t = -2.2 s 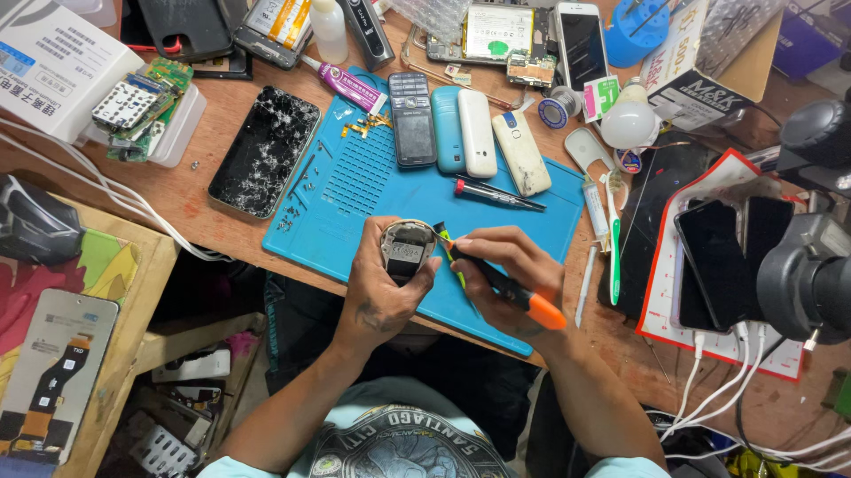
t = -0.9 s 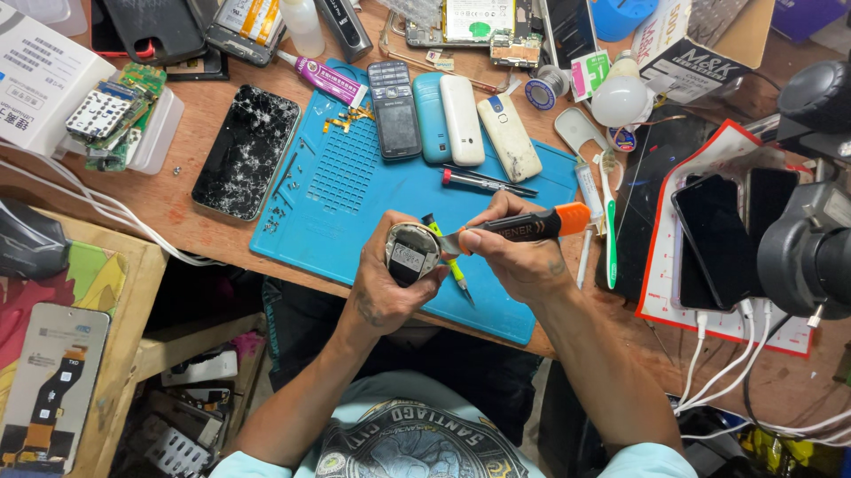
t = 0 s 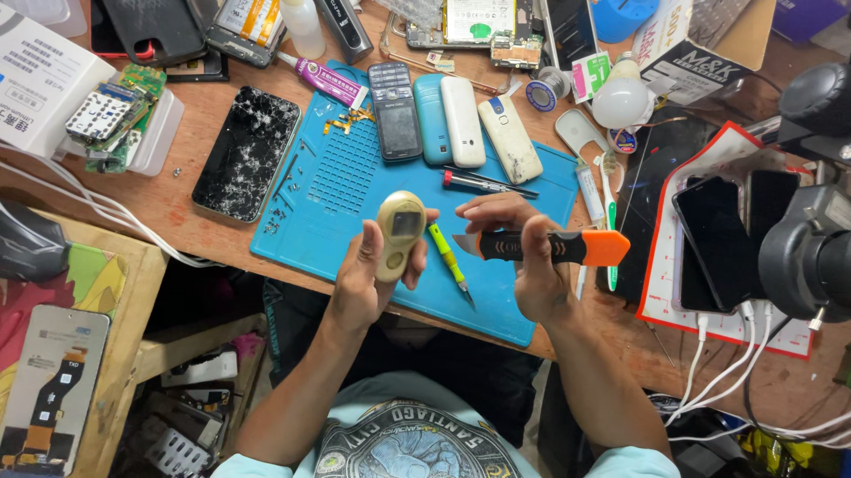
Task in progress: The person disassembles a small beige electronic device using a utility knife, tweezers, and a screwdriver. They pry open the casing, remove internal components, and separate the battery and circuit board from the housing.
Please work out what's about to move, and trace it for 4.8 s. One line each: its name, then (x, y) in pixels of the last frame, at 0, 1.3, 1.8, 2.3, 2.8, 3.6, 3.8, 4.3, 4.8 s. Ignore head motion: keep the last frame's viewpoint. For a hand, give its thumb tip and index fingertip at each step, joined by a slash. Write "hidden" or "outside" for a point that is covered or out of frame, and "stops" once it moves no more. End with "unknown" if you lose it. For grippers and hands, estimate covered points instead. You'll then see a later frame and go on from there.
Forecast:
small beige electronic device: (398, 235) (436, 287) (439, 293) (426, 265) (422, 285) (433, 284) stops
black and orange pry knife: (543, 247) (543, 238) (532, 231) (520, 251) (512, 223) (529, 237) (531, 241) (526, 240) (526, 267)
left hand: (362, 221)/(434, 214) (428, 278)/(460, 290) (439, 279)/(463, 301) (416, 244)/(420, 290) (418, 263)/(437, 297) (432, 261)/(452, 288) (432, 263)/(453, 289) (434, 262)/(453, 289) (439, 268)/(443, 299)
right hand: (544, 230)/(477, 220) (477, 279)/(473, 257) (485, 277)/(475, 264) (460, 262)/(458, 241) (462, 268)/(456, 259) (474, 279)/(464, 262) stops

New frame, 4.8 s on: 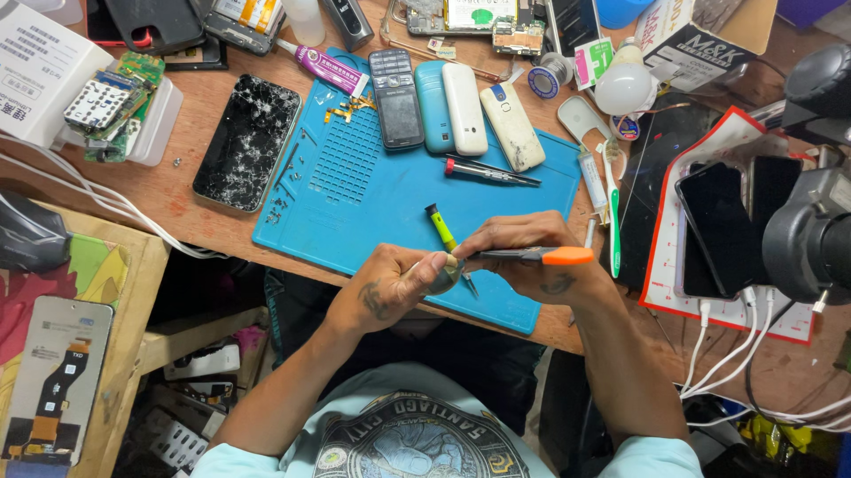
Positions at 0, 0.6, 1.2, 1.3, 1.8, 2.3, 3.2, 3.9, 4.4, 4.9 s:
small beige electronic device: (440, 272) (428, 265) (430, 265) (432, 267) (424, 257) (428, 247) (429, 244) (424, 255) (424, 249) (406, 247)
black and orange pry knife: (529, 255) (511, 198) (512, 221) (507, 211) (499, 194) (498, 193) (495, 176) (516, 280) (522, 220) (528, 226)
left hand: (442, 258)/(445, 289) (454, 284)/(457, 265) (459, 282)/(459, 267) (462, 284)/(461, 266) (450, 273)/(456, 256) (419, 229)/(443, 256) (412, 224)/(445, 251) (404, 240)/(444, 249) (402, 231)/(443, 246) (372, 224)/(438, 233)
right hand: (473, 270)/(463, 252) (467, 244)/(466, 235) (465, 260)/(467, 243) (466, 263)/(464, 243) (457, 245)/(455, 231) (454, 236)/(454, 220) (458, 237)/(455, 216) (451, 263)/(448, 251) (450, 243)/(457, 225) (455, 238)/(476, 225)

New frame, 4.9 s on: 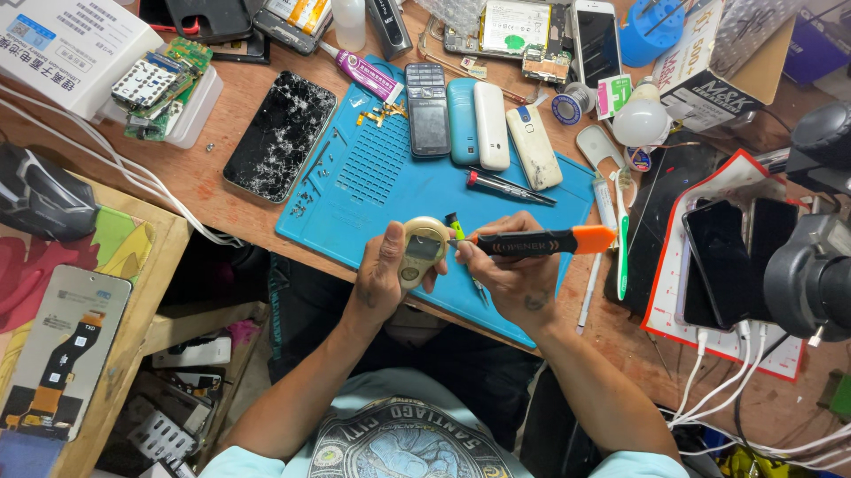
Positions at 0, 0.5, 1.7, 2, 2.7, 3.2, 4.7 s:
small beige electronic device: (419, 252) (423, 248) (425, 256) (427, 253) (418, 239) (419, 245) (429, 237)
black and orange pry knife: (539, 243) (516, 274) (524, 234) (525, 226) (535, 229) (524, 241) (517, 210)
left hand: (390, 227)/(451, 242) (398, 229)/(438, 241) (403, 231)/(440, 259) (403, 225)/(441, 255) (382, 208)/(440, 222) (384, 214)/(435, 226) (391, 192)/(449, 211)
right hand: (467, 248)/(488, 238) (452, 253)/(473, 247) (460, 251)/(478, 246) (465, 244)/(487, 239) (465, 235)/(480, 230) (450, 241)/(469, 237) (467, 225)/(468, 219)

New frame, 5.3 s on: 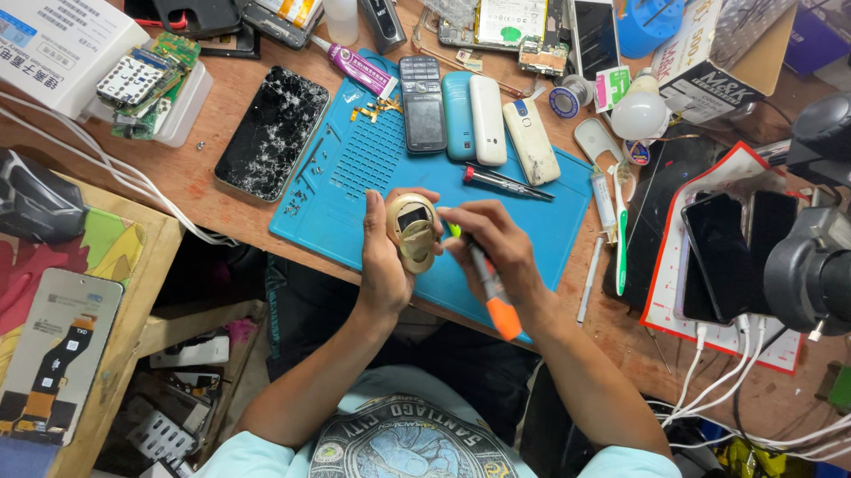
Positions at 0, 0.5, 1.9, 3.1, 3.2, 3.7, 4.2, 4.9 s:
small beige electronic device: (414, 234) (417, 237) (400, 248) (413, 258) (410, 263) (410, 270) (426, 273) (418, 279)
black and orange pry knife: (488, 281) (449, 306) (540, 235) stops
round clear screen cover with beige rim: (418, 240) (423, 251) (505, 251) (507, 250) (508, 250) (492, 248) (504, 272) (503, 257)
left hand: (365, 193)/(432, 202) (374, 202)/(430, 218) (368, 234)/(409, 187) (378, 240)/(424, 193) (377, 240)/(426, 201) (377, 253)/(417, 214) (394, 255)/(436, 217) (382, 250)/(430, 220)
right hand: (446, 242)/(445, 212) (426, 266)/(433, 229) (506, 233)/(522, 199) (489, 265)/(506, 234) (489, 263)/(505, 238) (492, 250)/(488, 223) (471, 281)/(463, 260) (468, 259)/(469, 244)

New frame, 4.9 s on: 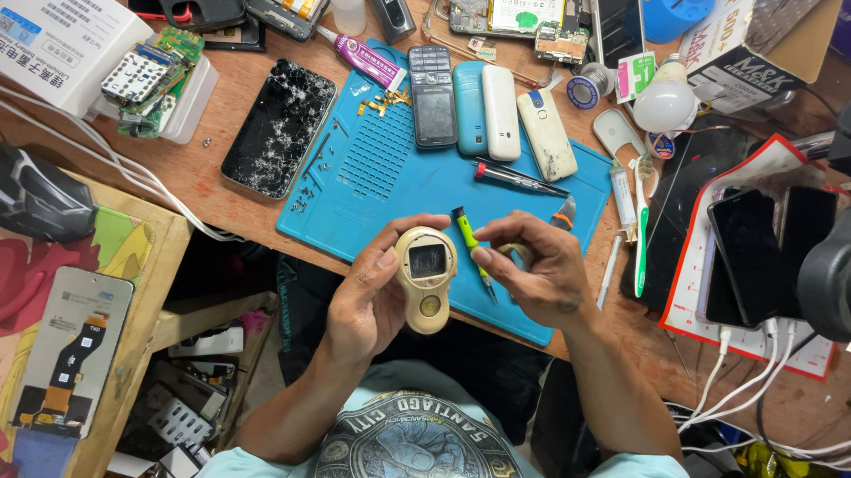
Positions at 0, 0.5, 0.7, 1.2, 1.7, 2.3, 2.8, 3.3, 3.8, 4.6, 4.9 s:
small beige electronic device: (425, 279) (425, 281) (424, 282) (435, 243) (447, 247) (446, 245) (445, 248) (439, 261) (406, 233) (414, 226) (415, 227)
round clear screen cover with beige rim: (515, 256) (515, 229) (515, 228) (513, 222) stops
red-capped precision screwdriver: (516, 179) (516, 179) (516, 179) (516, 179) (516, 179) (516, 179) (516, 179) (516, 179) (516, 179) (529, 220) (483, 256)
left hand: (389, 250)/(439, 218) (390, 254)/(433, 223) (390, 256)/(433, 225) (445, 259)/(425, 198) (475, 280)/(425, 200) (456, 278)/(434, 191) (449, 284)/(438, 192) (442, 303)/(432, 203) (378, 223)/(418, 187) (433, 251)/(435, 197) (432, 251)/(434, 201)
right hand: (478, 257)/(480, 241) (489, 243)/(506, 220) (487, 241)/(504, 214) (449, 295)/(443, 233) (481, 292)/(451, 244) (459, 301)/(454, 239) (449, 302)/(449, 246) (443, 314)/(441, 256) (522, 213)/(518, 190) (520, 223)/(555, 204) (480, 263)/(505, 252)

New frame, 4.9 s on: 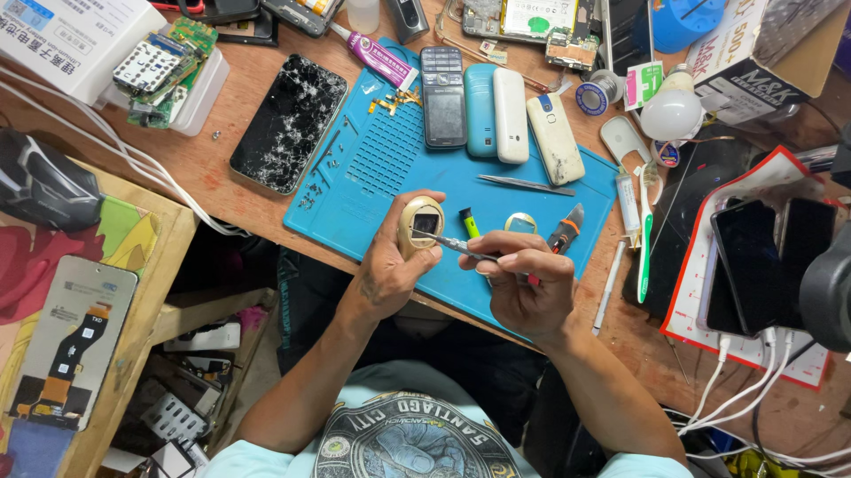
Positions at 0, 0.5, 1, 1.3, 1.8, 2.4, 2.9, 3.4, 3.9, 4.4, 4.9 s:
small beige electronic device: (420, 227) (427, 232) (409, 226) (410, 228) (403, 230) (407, 232) (415, 233) (421, 234) (427, 230) (434, 235) (445, 248)
red-capped precision screwdriver: (489, 258) (491, 257) (509, 246) (499, 246) (486, 242) (547, 192) (494, 250) (489, 259) (487, 245) (510, 236) (510, 238)
left hand: (437, 252)/(440, 201) (445, 251)/(441, 198) (428, 247)/(429, 199) (430, 247)/(429, 201) (427, 244)/(423, 200) (425, 254)/(429, 208) (436, 248)/(432, 205) (438, 247)/(431, 200) (441, 240)/(429, 185) (448, 244)/(433, 176) (472, 281)/(459, 201)
right hand: (485, 264)/(511, 254) (465, 259)/(506, 247) (486, 247)/(531, 235) (475, 246)/(516, 235) (469, 248)/(497, 237) (539, 201)/(570, 179) (495, 259)/(514, 246) (478, 260)/(497, 247) (479, 261)/(485, 243) (507, 243)/(508, 231) (526, 238)/(520, 230)

